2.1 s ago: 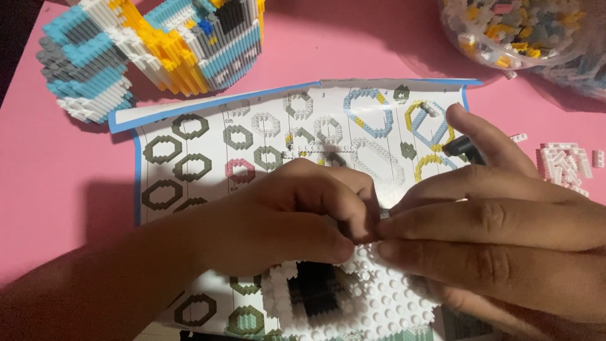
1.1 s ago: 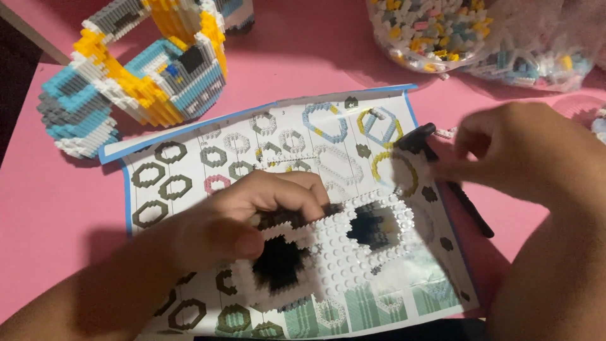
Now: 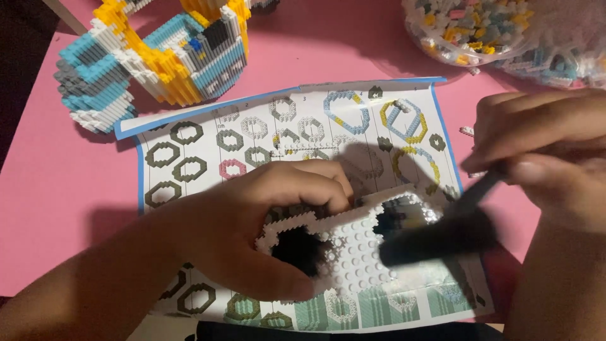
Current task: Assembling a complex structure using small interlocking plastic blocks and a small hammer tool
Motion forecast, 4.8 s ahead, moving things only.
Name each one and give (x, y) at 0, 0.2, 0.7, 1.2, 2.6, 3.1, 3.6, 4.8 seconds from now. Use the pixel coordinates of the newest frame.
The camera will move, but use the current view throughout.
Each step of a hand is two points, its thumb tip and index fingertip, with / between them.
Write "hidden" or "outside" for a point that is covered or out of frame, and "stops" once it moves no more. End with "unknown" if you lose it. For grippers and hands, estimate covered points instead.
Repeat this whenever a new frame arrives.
small black hammer: (469, 204) (444, 194) (460, 188) (465, 191) (504, 179) (493, 147) (405, 195) (402, 205)
left hand: (320, 284)/(328, 242) (321, 286)/(334, 245) (314, 290)/(321, 239) (311, 291)/(326, 240) (310, 295)/(309, 237) (321, 222)/(335, 226) (302, 192)/(335, 226) (314, 189)/(325, 234)
right hand: (506, 162)/(461, 159) (478, 157)/(457, 152) (479, 152)/(453, 150) (496, 152)/(460, 151) (536, 140)/(494, 148) (540, 116)/(490, 143) (459, 172)/(442, 177) (451, 177)/(453, 186)

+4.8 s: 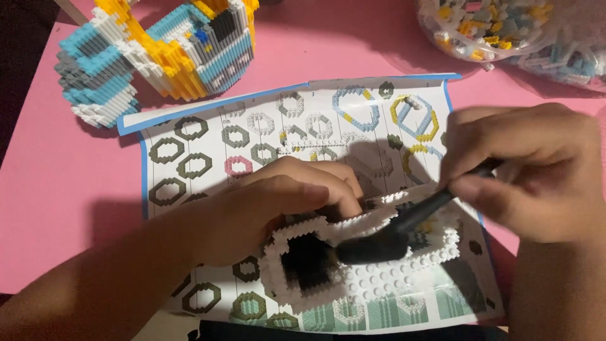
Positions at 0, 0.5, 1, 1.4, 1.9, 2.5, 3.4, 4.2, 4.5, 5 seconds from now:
white block structure with two hollow legs: (360, 254) (361, 250) (365, 248) (362, 250) (361, 247) (377, 247) (264, 142) (273, 153) (318, 214) (344, 245)
small black hammer: (424, 210) (600, 57) (572, 38) (439, 60) (405, 100) (414, 115) stops
small white block: hidden hidden hidden hidden hidden hidden hidden (480, 79) (475, 66) (455, 105)
left hand: (330, 192)/(337, 237) (315, 207)/(345, 240) (315, 312)/(359, 232) (299, 321)/(364, 231) (303, 305)/(359, 239) (337, 267)/(356, 230) (231, 135)/(274, 98) (170, 129)/(249, 102) (264, 193)/(282, 196) (296, 233)/(318, 243)
right hand: (471, 180)/(471, 188) outside/(551, 92) (582, 56)/(538, 94) (490, 77)/(486, 114) (448, 106)/(483, 141) (490, 165)/(517, 174) (503, 121)/(505, 125) (489, 81)/(493, 96) (484, 53)/(519, 120) (454, 114)/(466, 105)

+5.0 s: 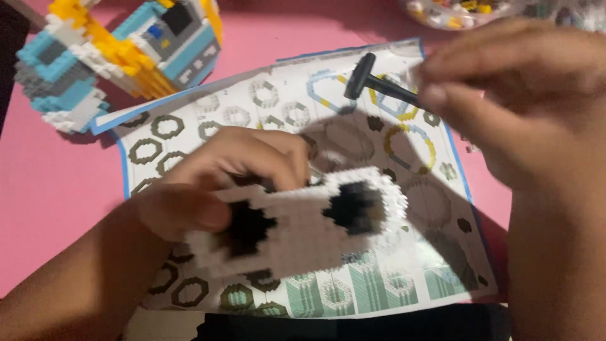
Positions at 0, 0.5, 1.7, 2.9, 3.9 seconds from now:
white block structure with two hollow legs: (298, 225) (295, 230) (293, 235) (289, 237) (292, 230)
small white block: (419, 74) (422, 111) (343, 195) (321, 200) hidden
left hand: (232, 215)/(281, 227) (245, 207)/(297, 229) (263, 204)/(302, 214) (259, 206)/(298, 213) (239, 200)/(288, 227)
right hand: (418, 84)/(428, 72) (414, 151)/(426, 122) (353, 203)/(360, 195) (357, 223)/(330, 199) (413, 114)/(418, 105)

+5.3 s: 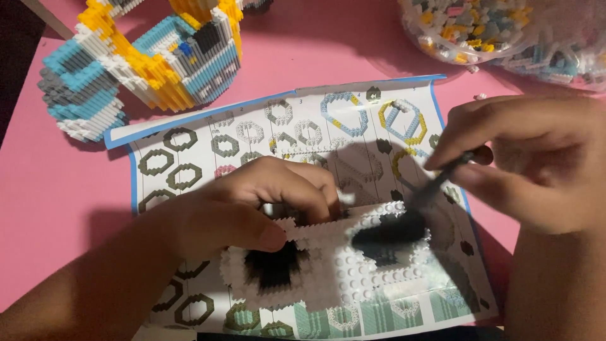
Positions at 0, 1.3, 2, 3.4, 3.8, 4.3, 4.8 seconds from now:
white block structure with two hollow legs: (324, 256) (331, 260) (327, 259) (328, 256) (323, 262) (334, 267) (337, 255)
small black hammer: (426, 194) (451, 176) (439, 209) (433, 178) (416, 95) (428, 119) (428, 119)
left hand: (284, 235)/(302, 246) (287, 213)/(298, 238) (287, 223)/(297, 243) (287, 223)/(302, 245) (304, 234)/(308, 240) (332, 234)/(302, 247) (314, 232)/(318, 247)
right hand: (470, 168)/(442, 159) (499, 142)/(485, 132) (469, 146)/(468, 141) (483, 129)/(481, 118) (459, 87)/(451, 88) (489, 158)/(500, 167) (457, 135)/(461, 133)

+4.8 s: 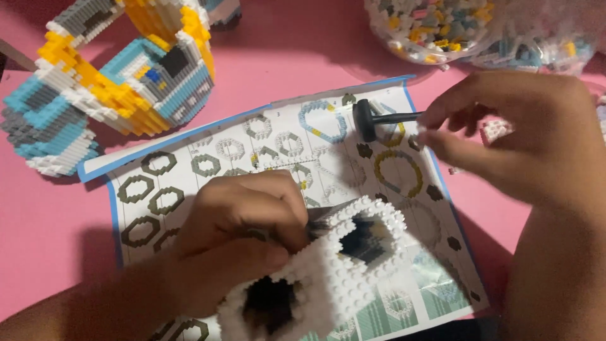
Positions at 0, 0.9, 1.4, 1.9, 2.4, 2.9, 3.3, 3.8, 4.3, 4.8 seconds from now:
small white block: (419, 129) (372, 290) (349, 283) (348, 272) (343, 260) (344, 256) stops
left hand: (290, 251)/(299, 262) outside/(306, 251) outside/(305, 256) outside/(287, 282) outside/(285, 282) outside/(292, 279) outside/(277, 279) outside/(282, 278) outside/(283, 279) outside/(301, 274)
right hand: (428, 135)/(432, 132) (381, 314)/(368, 296) (351, 310)/(346, 294) (367, 293)/(437, 266) (362, 286)/(434, 276) (355, 271)/(413, 280) (360, 268)/(411, 264) (367, 259)/(427, 258) (363, 257)/(415, 252) (360, 265)/(406, 259)

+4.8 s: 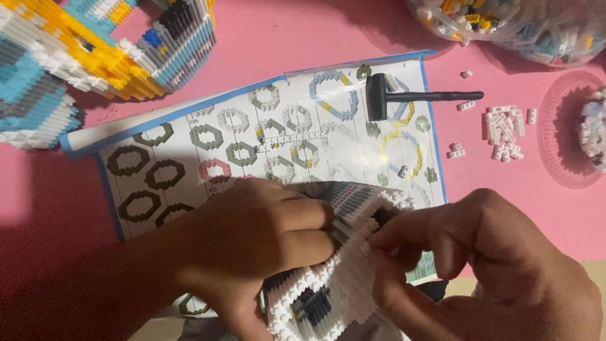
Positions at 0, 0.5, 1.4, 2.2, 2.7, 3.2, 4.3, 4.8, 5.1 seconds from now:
white block structure with two hollow legs: (337, 260) (338, 260) (339, 258) (335, 259) (338, 263) (341, 262) (341, 248) stops
small black hammer: (418, 97) (418, 97) (418, 97) (418, 97) (418, 97) (418, 97) (488, 216) (440, 215) (552, 231)
left hand: outside/(313, 253) outside/(311, 252) outside/(322, 251) outside/(328, 249) outside/(312, 253) outside/(294, 257) (293, 339)/(323, 233) outside/(326, 235) (292, 338)/(337, 225)
right hand: (378, 257)/(427, 261) (381, 258)/(427, 260) (396, 249)/(435, 246) (388, 255)/(425, 251) (392, 251)/(421, 254) (479, 128)/(484, 83) (571, 244)/(518, 247) (534, 247)/(503, 227) (564, 255)/(504, 251)

